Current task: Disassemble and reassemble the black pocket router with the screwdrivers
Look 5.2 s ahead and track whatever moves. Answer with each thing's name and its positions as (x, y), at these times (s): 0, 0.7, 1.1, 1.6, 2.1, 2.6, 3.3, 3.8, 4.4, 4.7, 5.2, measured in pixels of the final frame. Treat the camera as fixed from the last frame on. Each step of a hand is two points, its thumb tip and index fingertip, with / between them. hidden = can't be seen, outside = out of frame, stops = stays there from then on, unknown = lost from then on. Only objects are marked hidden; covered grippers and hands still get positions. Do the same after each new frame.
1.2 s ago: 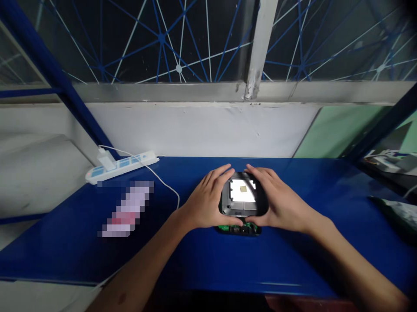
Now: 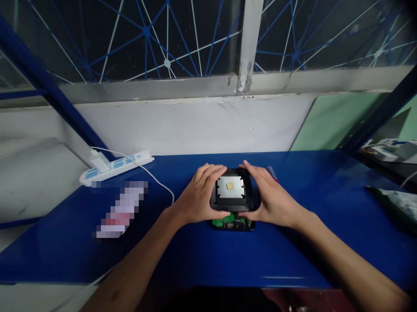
black router cover with white label: (233, 191) (230, 190) (224, 190) (233, 183) (233, 190) (232, 191) (234, 206) (234, 208) stops
left hand: (228, 214)/(228, 169) (233, 213)/(229, 171) (239, 221)/(216, 165) (233, 208)/(210, 157) (228, 214)/(229, 169) (228, 214)/(229, 172) (231, 234)/(233, 183) (235, 239)/(236, 187) (234, 233)/(235, 188) (233, 236)/(231, 191) (233, 236)/(230, 191)
right hand: (241, 213)/(244, 161) (233, 227)/(242, 164) (230, 231)/(239, 164) (237, 208)/(251, 155) (240, 214)/(243, 162) (238, 216)/(243, 162) (243, 233)/(234, 175) (243, 237)/(233, 178) (243, 239)/(234, 176) (242, 238)/(233, 177) (240, 239)/(231, 180)

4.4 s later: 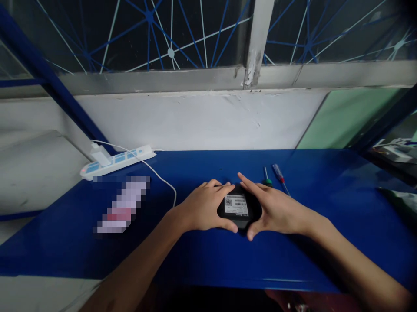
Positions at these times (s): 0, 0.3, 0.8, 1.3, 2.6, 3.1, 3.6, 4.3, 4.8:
black router cover with white label: (238, 207) (238, 207) (236, 208) (237, 214) (236, 219) stops
screwdriver with clear and red handle: (281, 178) (281, 178) (281, 178) (272, 166) (238, 173) (236, 173) (249, 165) (258, 176) (257, 177)
left hand: (239, 233)/(239, 186) (237, 235)/(235, 189) (237, 235)/(233, 189) (236, 238)/(234, 197) (211, 173)/(215, 175) (212, 175)/(216, 177) (208, 171)/(213, 173) (232, 201)/(236, 194) (241, 219)/(245, 197)
right hand: (247, 239)/(238, 173) (246, 238)/(238, 175) (244, 239)/(236, 177) (272, 165)/(277, 159) (241, 177)/(249, 174) (241, 176)/(249, 173) (257, 162)/(261, 159) (265, 161)/(263, 156) (265, 162)/(263, 158)

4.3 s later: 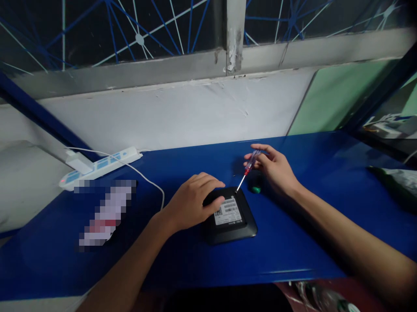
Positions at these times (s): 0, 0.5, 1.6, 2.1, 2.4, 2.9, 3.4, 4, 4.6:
black router cover with white label: (229, 215) (229, 215) (229, 214) (229, 214) (226, 206) (225, 202) (225, 203) stops
screwdriver with clear and red handle: (248, 168) (247, 169) (253, 157) (252, 158) (254, 163) (246, 175) (244, 178) (222, 175) (219, 176)
left hand: (221, 197)/(226, 189) (232, 214)/(235, 191) (237, 224)/(238, 195) (236, 251)/(239, 196) (229, 236)/(233, 191) (232, 231)/(234, 190) (226, 199)/(229, 184) (183, 161)/(197, 161) (184, 161)/(198, 163)
right hand: (254, 152)/(252, 147) (254, 153)/(252, 148) (259, 150)/(260, 139) (257, 150)/(260, 140) (259, 147)/(262, 139) (247, 158)/(246, 150) (244, 163)/(243, 153) (230, 175)/(241, 169) (226, 178)/(236, 171)

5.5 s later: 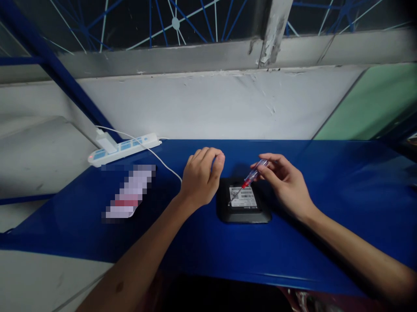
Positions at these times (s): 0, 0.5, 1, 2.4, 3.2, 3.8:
screwdriver with clear and red handle: (250, 179) (250, 177) (262, 169) (272, 159) (272, 164) (273, 166)
left hand: (220, 155)/(225, 160) (229, 162)/(231, 167) (235, 199)/(239, 175) (245, 237)/(250, 179) stops
right hand: (259, 166)/(260, 157) (259, 166)/(259, 157) (274, 158)/(280, 145) (269, 161)/(280, 135) (280, 153)/(281, 142) (278, 153)/(279, 141)

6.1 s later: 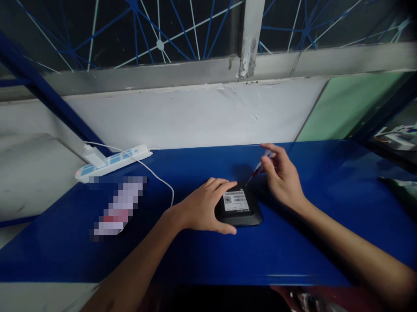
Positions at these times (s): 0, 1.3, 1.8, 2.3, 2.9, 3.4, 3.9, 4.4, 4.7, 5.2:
black router cover with white label: (237, 205) (232, 189) stops
left hand: (236, 237)/(239, 183) (234, 213)/(226, 173) (233, 211)/(224, 172) (232, 211)/(225, 172) (232, 211)/(225, 172) (233, 211)/(226, 172) (232, 212)/(225, 172) stops
right hand: (262, 159)/(260, 145) (255, 165)/(260, 144) (256, 166)/(260, 148) (260, 164)/(259, 146) (266, 162)/(265, 141) (267, 161)/(263, 144) (263, 162)/(261, 146) (260, 164)/(262, 144) (268, 161)/(262, 146) (263, 163)/(259, 147)

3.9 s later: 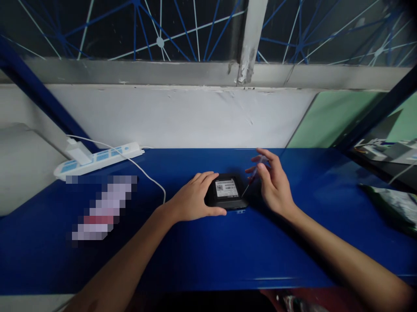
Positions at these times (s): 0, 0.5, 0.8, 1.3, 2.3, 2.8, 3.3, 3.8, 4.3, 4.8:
black router cover with white label: (227, 192) (227, 192) (227, 191) (227, 192) (237, 204) stops
screwdriver with clear and red handle: (253, 175) (253, 175) (253, 175) (254, 175) (240, 182) stops
left hand: (226, 215)/(220, 174) (224, 217)/(219, 175) (224, 216)/(219, 176) (223, 215)/(219, 177) (236, 235)/(231, 188) stops
right hand: (259, 165)/(257, 150) (256, 167)/(258, 149) (263, 164)/(257, 150) (258, 167)/(255, 151) (246, 183)/(246, 157) (247, 182)/(243, 163) (248, 178)/(242, 163) (249, 178)/(247, 157) (248, 179)/(246, 156) (250, 179)/(243, 159)

